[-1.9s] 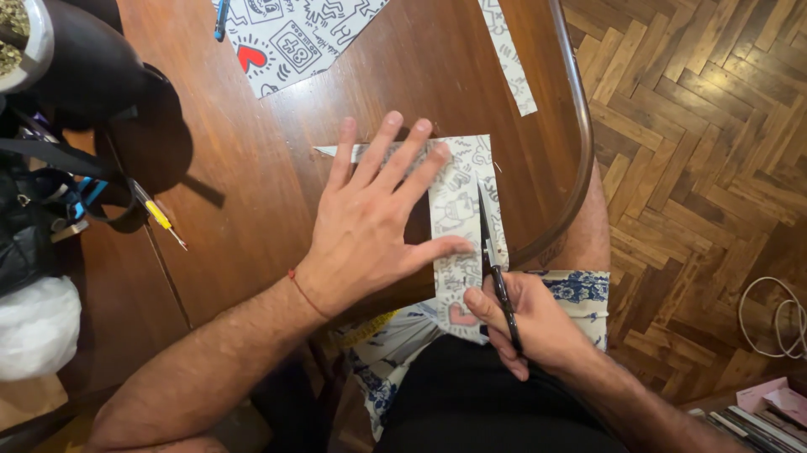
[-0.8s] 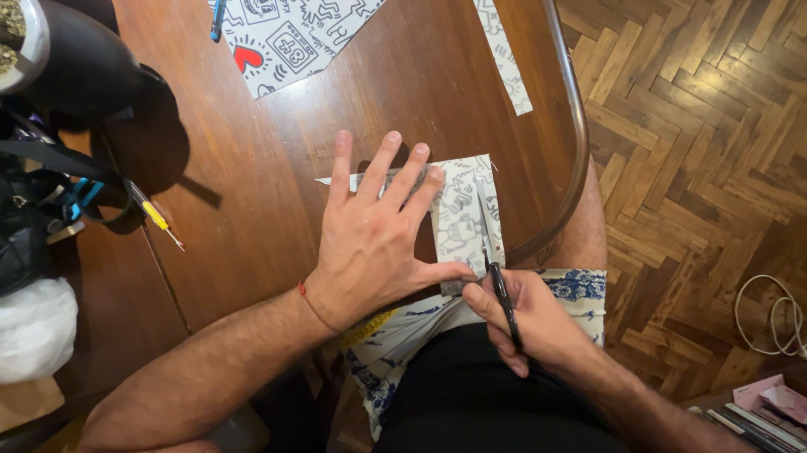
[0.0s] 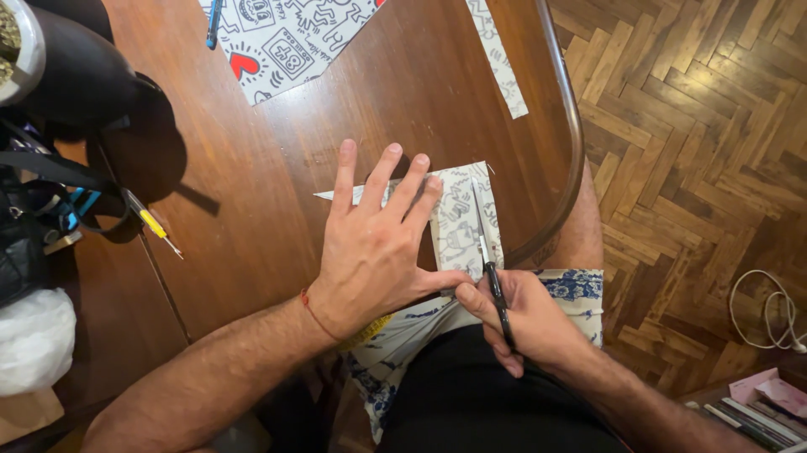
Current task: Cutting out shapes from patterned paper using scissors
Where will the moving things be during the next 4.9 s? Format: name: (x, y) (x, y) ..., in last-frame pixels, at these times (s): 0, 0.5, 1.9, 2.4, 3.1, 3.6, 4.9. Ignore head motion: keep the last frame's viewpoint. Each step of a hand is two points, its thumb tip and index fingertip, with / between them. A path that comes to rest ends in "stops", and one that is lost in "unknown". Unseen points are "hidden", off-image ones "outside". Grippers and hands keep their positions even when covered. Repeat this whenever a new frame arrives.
black-handled scissors: (490, 267) (488, 259) outside (752, 143) (638, 275) (544, 315) (525, 279)
angular patterned paper piece with pointed ends: (456, 244) (457, 237) (400, 211) (406, 203) (419, 164) (434, 129) (436, 120)
left hand: (474, 282)/(435, 181) (474, 276)/(433, 177) (414, 216)/(370, 105) (464, 230)/(454, 181) (419, 165)/(378, 96) (454, 271)/(448, 228) (452, 243)/(449, 227)
right hand: (457, 289)/(486, 315) (453, 278)/(487, 305) (380, 8)/(395, 22) (667, 168)/(668, 160) (588, 332)/(601, 299) (531, 366)/(525, 340) (506, 319)/(525, 323)

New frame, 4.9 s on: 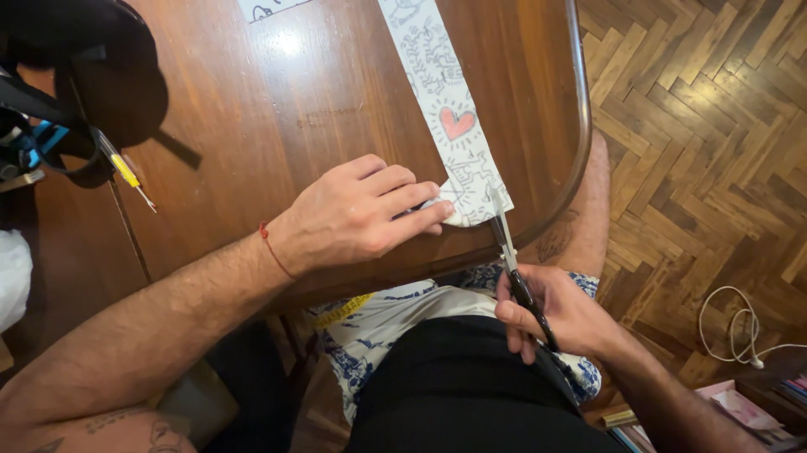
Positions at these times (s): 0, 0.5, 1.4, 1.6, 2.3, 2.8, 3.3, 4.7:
angular patterned paper piece with pointed ends: (441, 88) (443, 88) (445, 92) (444, 94) (454, 103) (456, 111) (462, 122) (464, 145)
left hand: (443, 222)/(442, 205) (442, 220)/(443, 204) (478, 227)/(474, 210) (476, 229)/(475, 210) (479, 252)/(480, 225) (469, 261)/(487, 232) (468, 272)/(489, 243) (472, 298)/(489, 271)
right hand: (489, 307)/(507, 313) (485, 307)/(515, 324) (479, 307)/(514, 328) (478, 307)/(515, 323) (477, 307)/(512, 331) (480, 312)/(502, 324) stops

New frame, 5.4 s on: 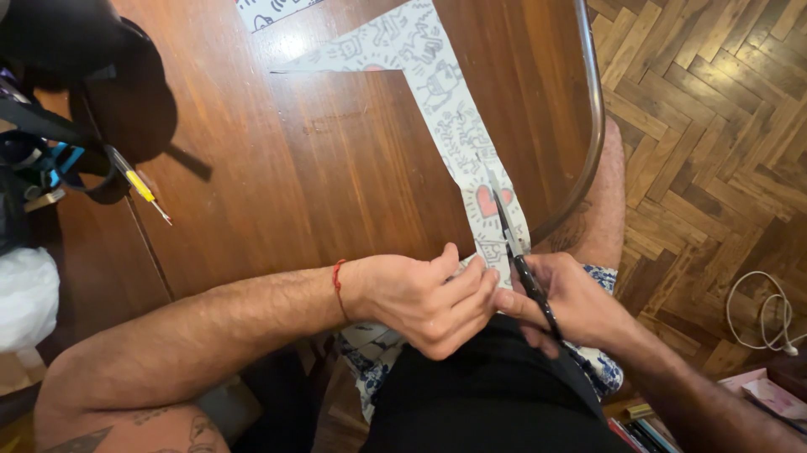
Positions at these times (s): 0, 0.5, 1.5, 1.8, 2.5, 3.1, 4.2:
angular patterned paper piece with pointed ends: (470, 161) (472, 160) (468, 168) (474, 178) (477, 191) (478, 200) (477, 205)
left hand: (480, 317)/(492, 292) (486, 222)/(430, 109) (487, 231)/(426, 101) (490, 242)/(435, 109) (493, 249)/(447, 126) (491, 236)/(451, 138) (495, 248)/(449, 152)
right hand: (492, 301)/(522, 315) (489, 299)/(527, 309) (480, 298)/(524, 314) (483, 295)/(520, 313) (480, 295)/(517, 316) (476, 294)/(514, 323) (471, 299)/(510, 319)

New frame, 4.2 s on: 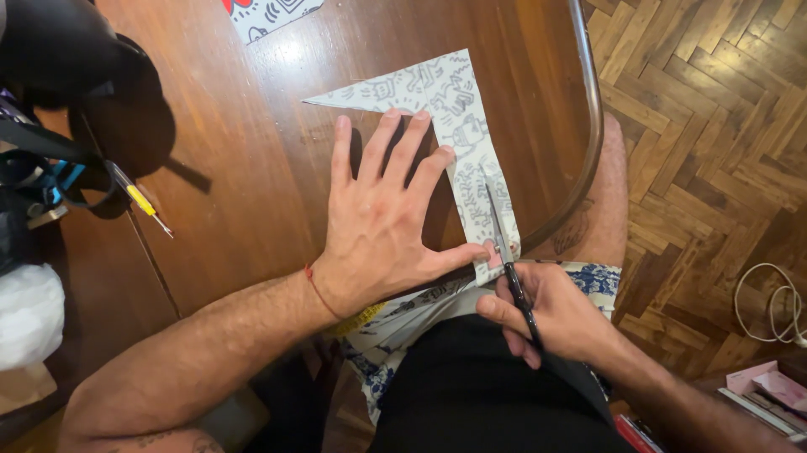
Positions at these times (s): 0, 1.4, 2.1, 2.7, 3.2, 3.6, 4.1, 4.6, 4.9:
angular patterned paper piece with pointed ends: (477, 208) (477, 210) (475, 217) (475, 223) (476, 230) stops
left hand: (496, 251)/(446, 156) (478, 223)/(436, 110) (481, 234)/(436, 117) (481, 245)/(436, 123) (484, 255)/(441, 129) (488, 260)/(440, 130) (478, 228)/(433, 119) (479, 237)/(428, 122) (480, 239)/(428, 123)
right hand: (474, 302)/(514, 320) (472, 300)/(512, 319) (470, 299)/(511, 318) (468, 298)/(508, 317) (468, 298)/(508, 322) (466, 299)/(506, 322) (468, 298)/(503, 327) (466, 299)/(502, 331) (465, 300)/(503, 338)

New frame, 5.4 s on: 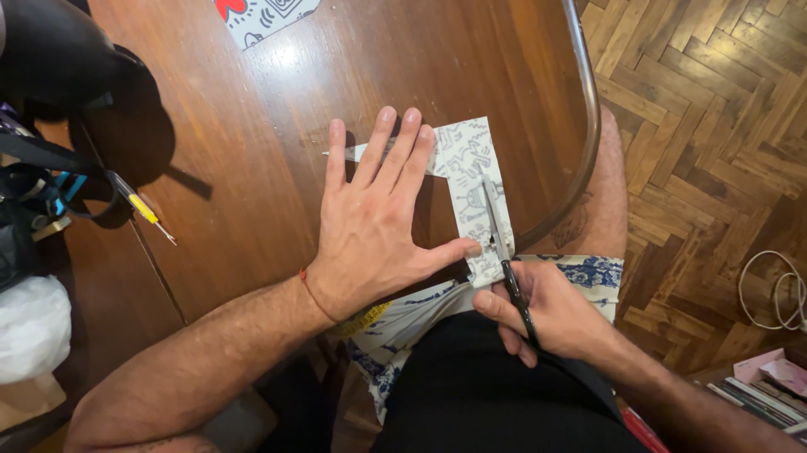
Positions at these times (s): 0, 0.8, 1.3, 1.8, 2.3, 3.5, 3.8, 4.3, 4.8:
black-handled scissors: (504, 259) (501, 259) (499, 258) (498, 259) (498, 257) (575, 326) (582, 335) (519, 252) (407, 121)
angular patterned paper piece with pointed ends: (477, 232) (473, 239) (473, 238) (474, 242) (473, 247) (615, 382) (620, 392) (530, 315) (401, 184)
left hand: (484, 246)/(427, 127) (482, 258)/(431, 140) (479, 259)/(429, 140) (475, 227)/(442, 137) (477, 236)/(444, 148) (606, 318)/(589, 241) (605, 329)/(586, 249) (514, 232)/(475, 139) (351, 81)/outside
right hand: (468, 298)/(511, 334) (467, 288)/(501, 321) (463, 290)/(497, 321) (463, 292)/(498, 327) (461, 288)/(500, 327) (559, 393)/(572, 363) (562, 407)/(580, 371) (491, 320)/(515, 303) (388, 193)/(416, 192)

